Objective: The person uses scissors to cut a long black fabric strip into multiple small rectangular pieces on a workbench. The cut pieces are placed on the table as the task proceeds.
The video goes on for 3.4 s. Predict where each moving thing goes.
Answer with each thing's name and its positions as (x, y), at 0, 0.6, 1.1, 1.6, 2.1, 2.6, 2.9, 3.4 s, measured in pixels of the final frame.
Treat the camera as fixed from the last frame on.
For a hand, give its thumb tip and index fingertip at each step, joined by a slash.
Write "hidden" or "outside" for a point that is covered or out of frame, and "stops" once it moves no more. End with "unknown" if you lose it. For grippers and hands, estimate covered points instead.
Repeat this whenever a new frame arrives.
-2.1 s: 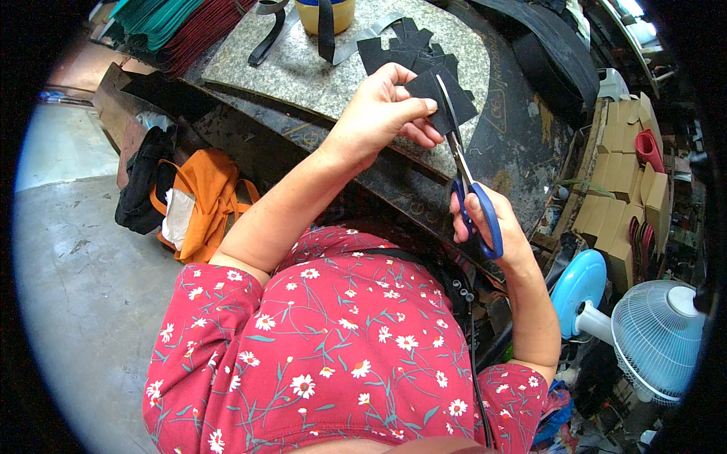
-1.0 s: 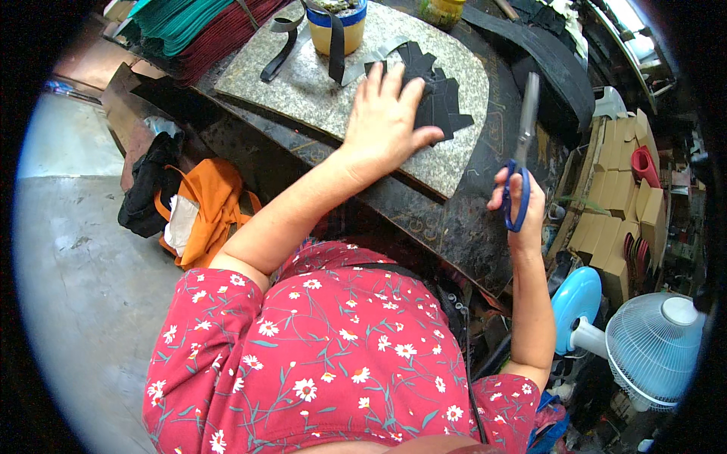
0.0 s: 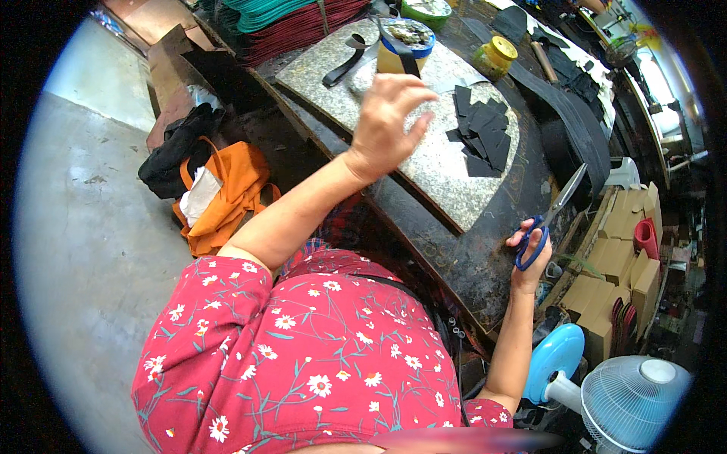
blue-handled scissors: (548, 219) (537, 208) stops
long black fabric strip with grey backing: (348, 59) (341, 13) (255, 11) (215, 86) (168, 92) (185, 87) (433, 185) (542, 230)
tapered glossy black fabric scrap: hidden hidden (393, 112) (393, 112) (393, 112) (449, 110) stops
left hand: (428, 115)/(431, 98) (330, 21)/(327, 15) (231, 33)/(220, 26) (146, 126)/(188, 85) (79, 174)/(117, 189) (100, 153)/(166, 129) (402, 182)/(411, 152) (434, 202)/(446, 189)
right hand: (539, 228)/(526, 223) (545, 220)/(557, 215) (454, 181)/(470, 138) (393, 104)/(413, 58) (451, 111)/(445, 71) (455, 113)/(461, 71) (422, 255)/(448, 123) (618, 253)/(633, 230)

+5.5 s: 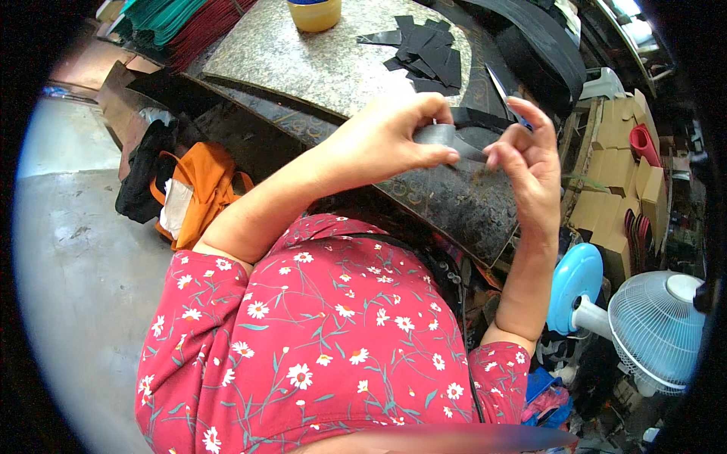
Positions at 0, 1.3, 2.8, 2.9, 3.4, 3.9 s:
long black fabric strip with grey backing: (466, 148) (437, 128) (425, 130) (424, 129) (425, 136) (432, 171)
left hand: (452, 158)/(441, 130) (396, 125)/(400, 120) (402, 144)/(415, 111) (401, 143)/(418, 112) (399, 108)/(400, 122) (415, 153)/(414, 157)
right hand: (495, 142)/(508, 90) (465, 123)/(469, 102) (436, 134)/(436, 127) (437, 134)/(437, 125) (440, 155)/(452, 110) (453, 164)/(453, 133)

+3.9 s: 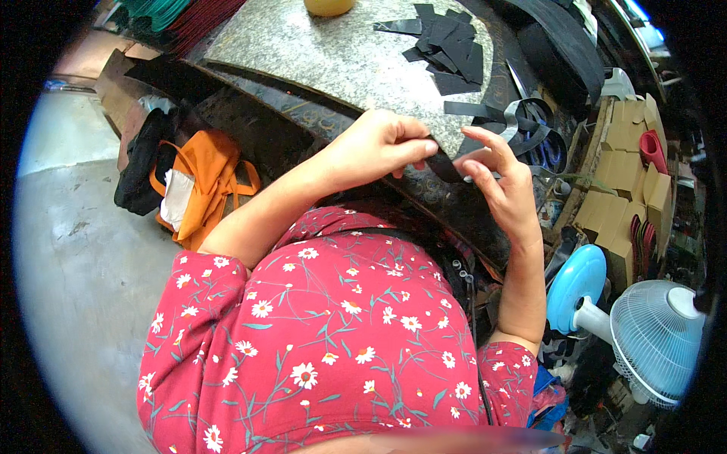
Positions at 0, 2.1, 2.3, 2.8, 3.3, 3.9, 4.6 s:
blue-handled scissors: (532, 117) (532, 117) (532, 117) (532, 117) (532, 117) (529, 119) (487, 201)
long black fabric strip with grey backing: (448, 168) (464, 128) (465, 127) (465, 129) (473, 131) (486, 130) (490, 129)
left hand: (431, 148)/(429, 152) (441, 106)/(458, 104) (436, 103)/(456, 102) (446, 113)/(457, 103) (450, 123)/(455, 102) (413, 84)/(412, 66) (432, 93)/(433, 70)
right hand: (469, 162)/(471, 130) (471, 127)/(478, 105) (469, 127)/(477, 106) (469, 130)/(478, 108) (457, 128)/(471, 95) (545, 161)/(552, 143) (487, 244)/(485, 224)

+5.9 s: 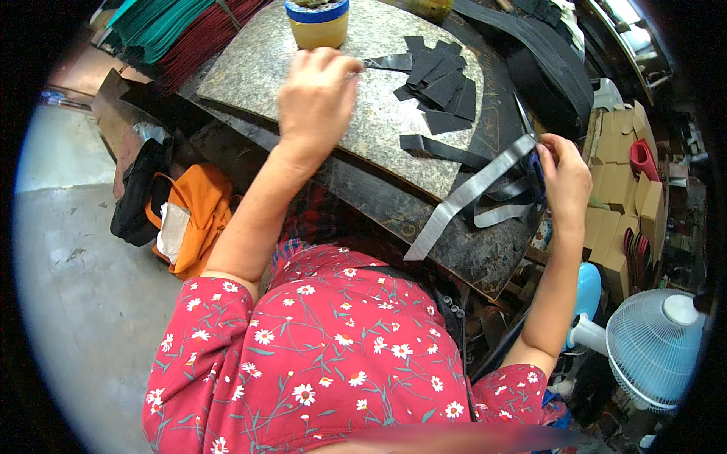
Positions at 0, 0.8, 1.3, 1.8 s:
blue-handled scissors: (532, 142) (543, 174) (543, 174) hidden
short black fabric piece: (354, 70) (323, 76) stops
small black rectangular fabric piece: hidden hidden (395, 54) (418, 118)
left hand: (359, 76)/(360, 67) (404, 83)/(391, 67) (373, 51)/(370, 47) (404, 101)/(404, 90)
right hand: (539, 146)/(543, 139) (474, 126)/(472, 113) (488, 140)/(487, 131) (482, 136)/(478, 130)

